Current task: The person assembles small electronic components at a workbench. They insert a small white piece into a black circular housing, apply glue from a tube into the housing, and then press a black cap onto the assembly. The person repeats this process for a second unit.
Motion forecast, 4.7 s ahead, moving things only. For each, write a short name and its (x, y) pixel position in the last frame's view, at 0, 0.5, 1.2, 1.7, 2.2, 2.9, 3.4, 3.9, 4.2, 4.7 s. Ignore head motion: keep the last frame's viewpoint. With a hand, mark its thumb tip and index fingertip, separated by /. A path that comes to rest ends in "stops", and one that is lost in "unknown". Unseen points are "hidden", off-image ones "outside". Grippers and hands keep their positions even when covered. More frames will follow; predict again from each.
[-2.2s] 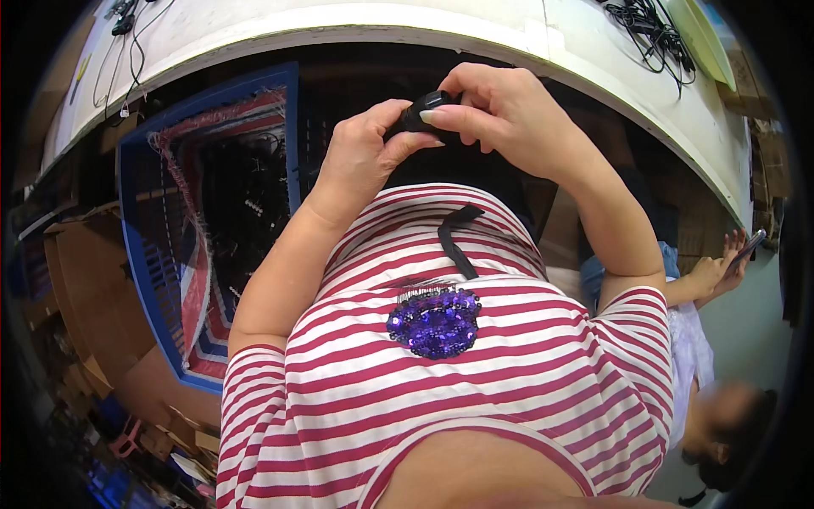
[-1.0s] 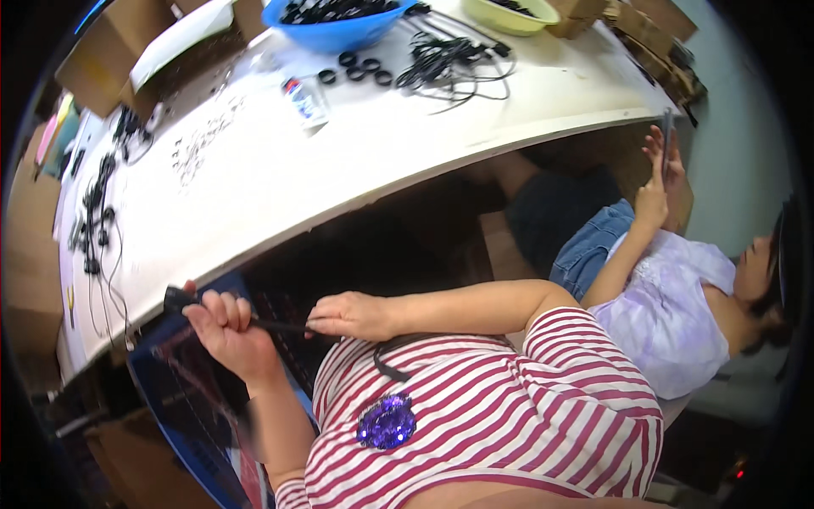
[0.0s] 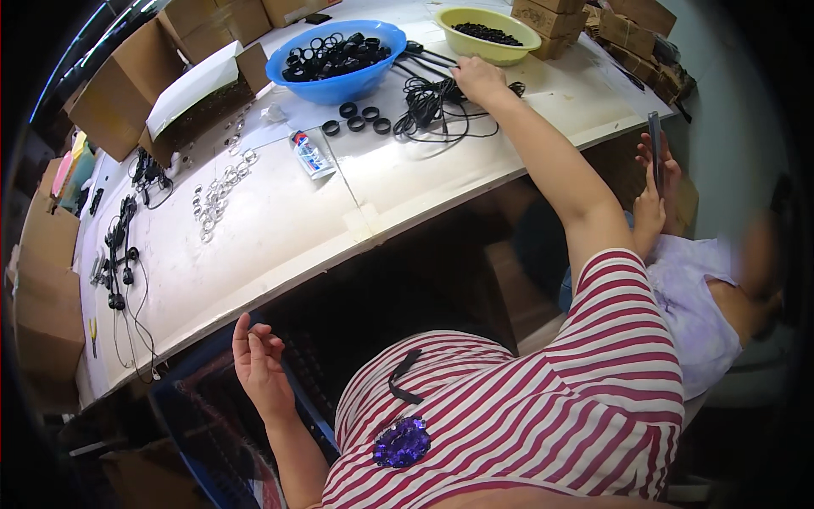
black gooseneck lamp with cord: (112, 265) (112, 265) (115, 274) (118, 264) (98, 271) (247, 310) (306, 338) (273, 333) (249, 351) (320, 327)
left hand: (251, 336)/(247, 313) (169, 323)/(155, 311) (139, 308)/(139, 313) (128, 273)/(131, 272) (104, 322)/(111, 324) (172, 359)/(168, 333) (222, 361)/(226, 316) (188, 379)/(183, 336) (179, 393)/(173, 343) (323, 343)/(311, 307)
right hand: (454, 66)/(462, 67) (330, 155)/(314, 143) (291, 219)/(283, 217) (291, 212)/(286, 212) (281, 200)/(269, 180) (314, 337)/(323, 341) (347, 352)/(354, 354) (361, 335)/(365, 332) (372, 339)/(365, 328) (306, 322)/(299, 313)

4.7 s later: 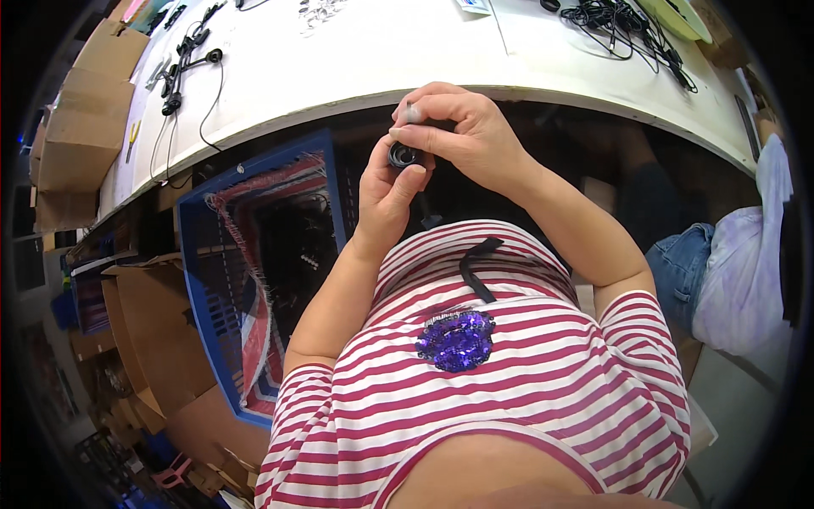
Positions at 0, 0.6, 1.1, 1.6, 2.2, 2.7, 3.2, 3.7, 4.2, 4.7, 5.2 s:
black gooseneck lamp with cord: (404, 158) (411, 165) (381, 150) (397, 159) (403, 160) (402, 140) (403, 135) (400, 141) (426, 153) (353, 144) (373, 163)
left hand: (414, 166)/(413, 126) (426, 176)/(424, 148) (365, 140)/(361, 131) (386, 161)/(389, 156) (391, 158)/(397, 158) (388, 140)/(398, 139) (395, 142)/(401, 143) (390, 146)/(399, 148) (436, 186)/(409, 140) (350, 144)/(371, 140) (403, 159)/(393, 155)
right hand: (405, 133)/(399, 123) (387, 130)/(388, 125) (404, 153)/(409, 148) (411, 150)/(413, 145) (414, 153)/(419, 153) (418, 142)/(411, 130) (427, 144)/(421, 133) (422, 150)/(414, 141) (413, 107)/(401, 108) (423, 186)/(409, 186) outside

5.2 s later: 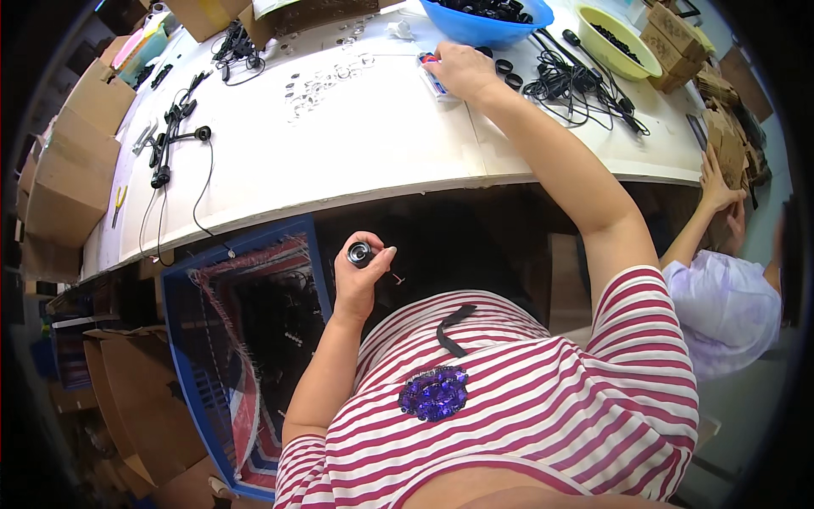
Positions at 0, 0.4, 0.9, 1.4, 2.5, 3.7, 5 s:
black gooseneck lamp with cord: (361, 255) (336, 225) (358, 254) (376, 275) (373, 279) (355, 275) (381, 276)
white glue tube: (436, 78) (402, 223) (414, 272) (429, 295) (421, 302) (441, 291) (450, 283)
left hand: (388, 250)/(378, 246) (370, 213)/(368, 203) (403, 254)/(395, 234) (417, 278)/(412, 265) (411, 279)/(406, 275) (384, 271)/(385, 270) (414, 275)/(414, 266)
right hand: (425, 67)/(439, 59) (406, 204)/(407, 199) (402, 249)/(415, 245) (414, 270)/(425, 270) (404, 273)/(425, 277) (428, 266)/(434, 265) (431, 264)/(444, 263)

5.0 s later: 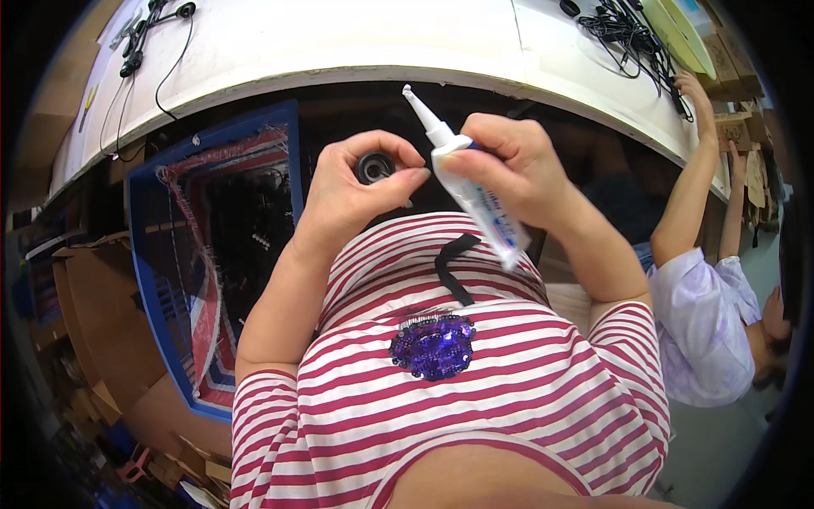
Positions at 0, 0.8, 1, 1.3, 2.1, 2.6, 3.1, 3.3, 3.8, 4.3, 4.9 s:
black gooseneck lamp with cord: (374, 169) (380, 164) (384, 170) (381, 164) (366, 134) (379, 137) (336, 107) (337, 114) (353, 107) (370, 130) (349, 111)
white glue tube: (474, 193) (491, 212) (495, 199) (503, 181) (501, 183) outside outside stops
left hand: (419, 176)/(420, 166) (402, 181)/(408, 166) (401, 181)/(411, 163) (397, 178)/(407, 158) (406, 156)/(398, 138) (393, 155)/(402, 125) (344, 119)/(355, 69) (328, 108)/(347, 55) (393, 129)/(384, 63) (414, 156)/(406, 84) (365, 124)/(357, 78)
right hand: (446, 164)/(461, 169) (433, 182)/(443, 209) (433, 167)/(440, 196) (431, 152)/(441, 184) (442, 139)/(443, 169) outside (441, 185)/(431, 170) (400, 221)/(380, 191) (384, 196)/(384, 199) (386, 209)/(388, 210) (386, 41)/(384, 42)

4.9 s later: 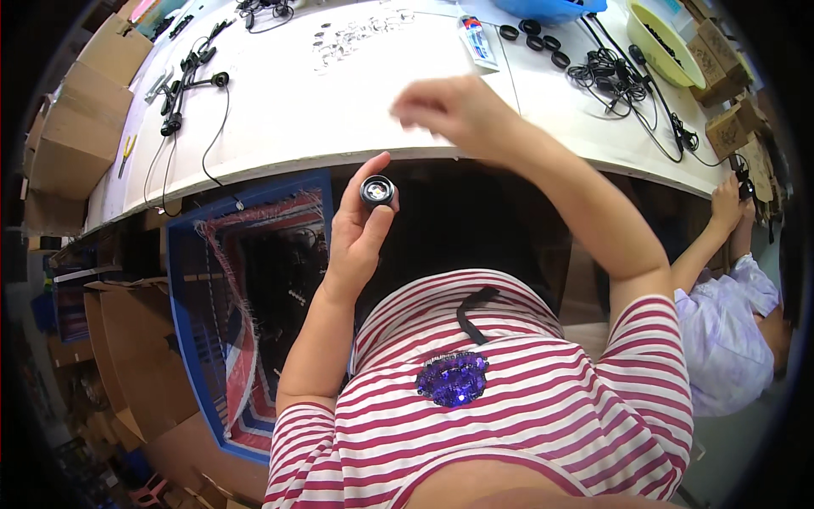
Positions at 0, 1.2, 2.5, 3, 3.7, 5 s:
black gooseneck lamp with cord: (378, 192) (390, 183) (406, 187) (399, 192) (404, 195) (422, 229)
black ring cap: (509, 32) (509, 32) (521, 35) (431, 112) (417, 189) (440, 244)
small clear lens: hidden (414, 99) (409, 180) (401, 184) (406, 186) hidden
left hand: (392, 205)/(381, 161) (384, 197)/(408, 170) (407, 197)/(420, 185) (402, 202)/(413, 189) (404, 212)/(413, 196) (421, 236)/(431, 216)
right hand: (402, 128)/(401, 126) (418, 106)/(423, 94) (519, 41)/(515, 38) (432, 95)/(447, 99) (439, 188)/(413, 156) (444, 256)/(428, 202)

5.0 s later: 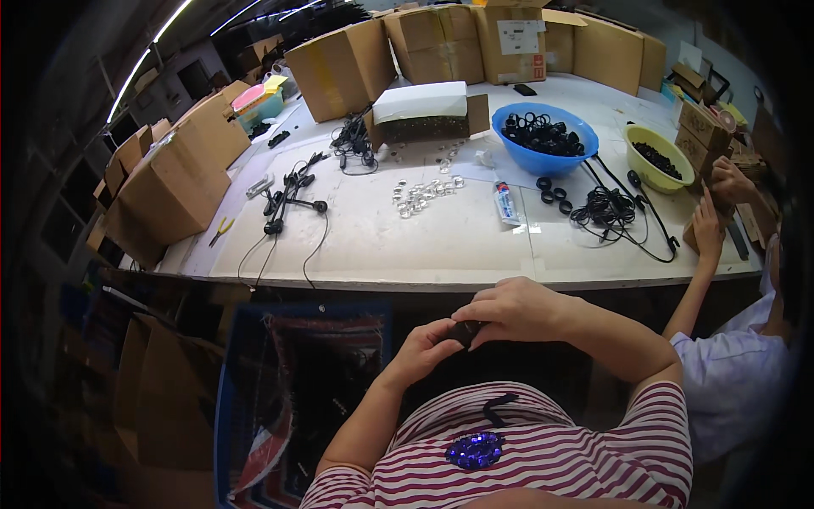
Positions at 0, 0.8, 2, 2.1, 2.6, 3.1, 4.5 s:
black gooseneck lamp with cord: (460, 336) (466, 323) (619, 254) (631, 239) (627, 198) (624, 203) (598, 192)
left hand: (460, 344)/(468, 331) (464, 340)/(466, 324) (398, 300)/(413, 286) (395, 302)/(410, 289) (385, 303)/(396, 292) (364, 282)/(366, 273) (281, 205)/(290, 217)
right hand: (473, 349)/(465, 315) (471, 339)/(472, 308) (638, 82)/(625, 91) (633, 26)/(632, 34) (636, 139)/(634, 134) (623, 172)/(629, 161) (464, 255)/(460, 252)

